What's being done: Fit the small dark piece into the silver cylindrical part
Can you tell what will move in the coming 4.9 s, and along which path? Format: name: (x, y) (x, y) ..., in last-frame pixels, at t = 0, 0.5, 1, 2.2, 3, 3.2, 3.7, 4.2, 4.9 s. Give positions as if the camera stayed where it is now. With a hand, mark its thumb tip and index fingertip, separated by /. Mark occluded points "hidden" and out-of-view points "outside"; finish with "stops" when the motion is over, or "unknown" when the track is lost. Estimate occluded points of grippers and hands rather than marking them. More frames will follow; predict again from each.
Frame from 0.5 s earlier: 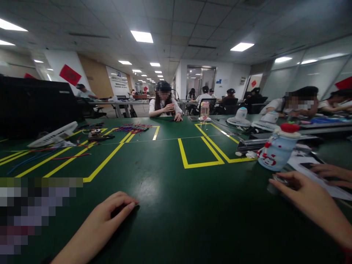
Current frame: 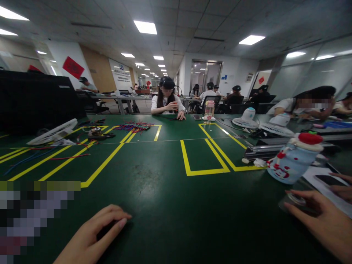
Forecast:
silver cylindrical motor: (291, 202) (198, 223) (190, 224) (190, 230) (228, 214) (269, 199) (296, 212) stops
small dark ring piece: hidden hidden hidden (185, 210) (184, 226) (184, 226) (184, 226) hidden hidden
left hand: (126, 223)/(133, 219) (130, 227)/(137, 223) (170, 230)/(177, 217) (183, 214)/(188, 219) (160, 226)/(167, 217) (129, 214)/(135, 207) (132, 218)/(137, 212) stops
right hand: (286, 202)/(291, 196) (198, 233)/(195, 209) (189, 244)/(189, 213) (191, 244)/(188, 214) (228, 224)/(222, 200) (263, 204)/(264, 187) (263, 204)/(268, 180) (224, 216)/(223, 214) (302, 193)/(300, 192)

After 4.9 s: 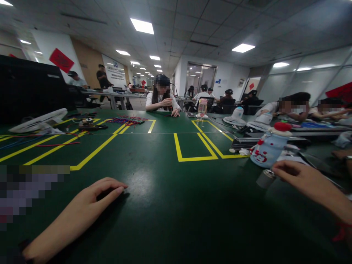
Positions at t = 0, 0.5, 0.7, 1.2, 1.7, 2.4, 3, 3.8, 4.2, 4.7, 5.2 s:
silver cylindrical motor: (266, 178) (266, 178) (266, 180) (186, 194) (178, 191) (186, 193) (262, 178) (258, 179) (258, 179) (258, 179) (174, 196)
small dark ring piece: hidden hidden hidden hidden (177, 186) (174, 196) (173, 199) hidden hidden hidden hidden
left hand: (124, 189)/(127, 189) (125, 189)/(128, 189) (125, 189)/(128, 190) (124, 193)/(128, 191) (171, 198)/(179, 189) (172, 199)/(176, 198) (117, 181)/(121, 180) (122, 185)/(126, 184) (122, 185)/(125, 184) (124, 185)/(127, 184) (125, 189)/(130, 190)
right hand: (273, 170)/(273, 171) (274, 174)/(270, 168) (269, 181)/(265, 170) (192, 201)/(187, 183) (178, 206)/(176, 185) (189, 202)/(183, 186) (256, 178)/(261, 167) (250, 161)/(251, 163) (269, 169)/(267, 170) (259, 171)/(254, 163) (174, 203)/(167, 176)

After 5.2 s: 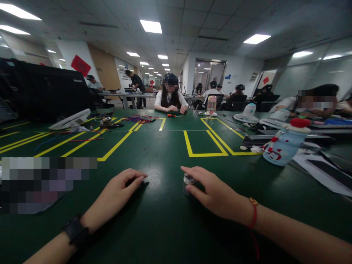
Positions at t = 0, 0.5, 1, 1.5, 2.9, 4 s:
silver cylindrical motor: (189, 183) (191, 182) (202, 178) (275, 172) (273, 176) (192, 180)
small dark ring piece: hidden hidden (187, 188) (188, 189) hidden (190, 176)
left hand: (145, 176)/(148, 178) (192, 172)/(195, 174) (186, 188)/(191, 183) (140, 171)/(143, 169) (144, 171)/(146, 173) (188, 180)/(193, 176)
right hand: (188, 190)/(181, 167) (192, 193)/(187, 174) (203, 186)/(198, 168) (268, 173)/(276, 165) (277, 168)/(276, 167) (193, 191)/(190, 172)

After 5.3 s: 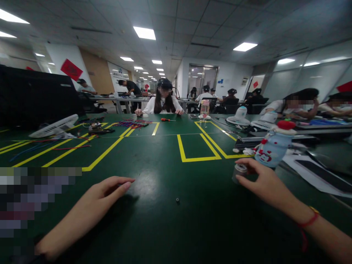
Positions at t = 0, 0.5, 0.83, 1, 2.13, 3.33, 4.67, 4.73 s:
silver cylindrical motor: (239, 174) (265, 179) (265, 179) (265, 179) (265, 179) (205, 187) (192, 189) (191, 189)
small dark ring piece: (178, 200) (178, 200) (177, 199) hidden hidden hidden (179, 190) (179, 193)
left hand: (130, 184)/(134, 182) (129, 185)/(130, 187) (127, 188)/(130, 189) (128, 187)/(131, 191) (131, 190)/(134, 192) (133, 191)/(134, 193) (179, 189)/(181, 190) (179, 194)/(181, 194)
right hand: (237, 176)/(237, 164) (246, 182)/(247, 162) (181, 203)/(178, 197) (203, 186)/(202, 185) unknown

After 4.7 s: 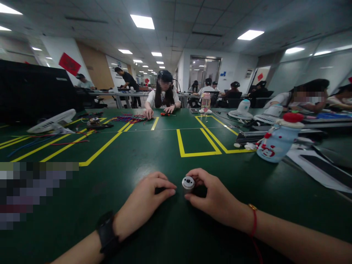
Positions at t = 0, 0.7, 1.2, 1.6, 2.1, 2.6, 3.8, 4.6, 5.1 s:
silver cylindrical motor: (188, 186) (189, 187) (230, 173) (257, 176) (257, 176) (257, 176) (257, 176) (184, 191) (184, 188)
small dark ring piece: (177, 189) (176, 194) (176, 194) (176, 194) hidden hidden hidden hidden (187, 180)
left hand: (175, 190)/(178, 190) (153, 183)/(157, 179) (137, 180)/(139, 182) (138, 181)/(141, 184) (139, 182)/(141, 185) (138, 183)/(142, 187) (139, 184)/(143, 187) (140, 184)/(144, 189) (141, 187)/(145, 190)
right hand: (189, 198)/(186, 181) (190, 201)/(185, 177) (227, 178)/(227, 167) (248, 177)/(251, 164) (178, 198)/(173, 203) (236, 162)/(227, 160) (261, 168)/(262, 162) (188, 200)/(184, 179) (186, 198)/(183, 178)

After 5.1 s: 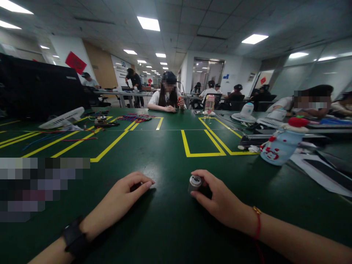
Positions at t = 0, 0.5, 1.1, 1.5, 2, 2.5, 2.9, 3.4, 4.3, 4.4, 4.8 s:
silver cylindrical motor: (194, 185) (193, 184) (195, 186) (249, 173) (262, 174) (257, 178) (258, 177) (258, 177) (258, 177) (247, 179) (195, 186)
small dark ring piece: (196, 178) (190, 183) (183, 189) (183, 191) (183, 191) (183, 191) (183, 191) hidden hidden hidden (194, 183)
left hand: (153, 183)/(155, 186) (195, 179)/(199, 179) (184, 191)/(186, 184) (136, 178)/(138, 178) (137, 179)/(138, 181) (138, 181)/(140, 182) (140, 182)/(142, 182) (142, 182)/(144, 186) (142, 183)/(144, 187) (142, 183)/(144, 187) (160, 193)/(163, 188)
right hand: (195, 195)/(192, 176) (192, 196)/(191, 175) (195, 197)/(192, 175) (244, 176)/(247, 164) (257, 174)/(259, 162) (252, 181)/(252, 165) (191, 202)/(186, 187) (259, 161)/(255, 161) (264, 179)/(255, 161) unknown

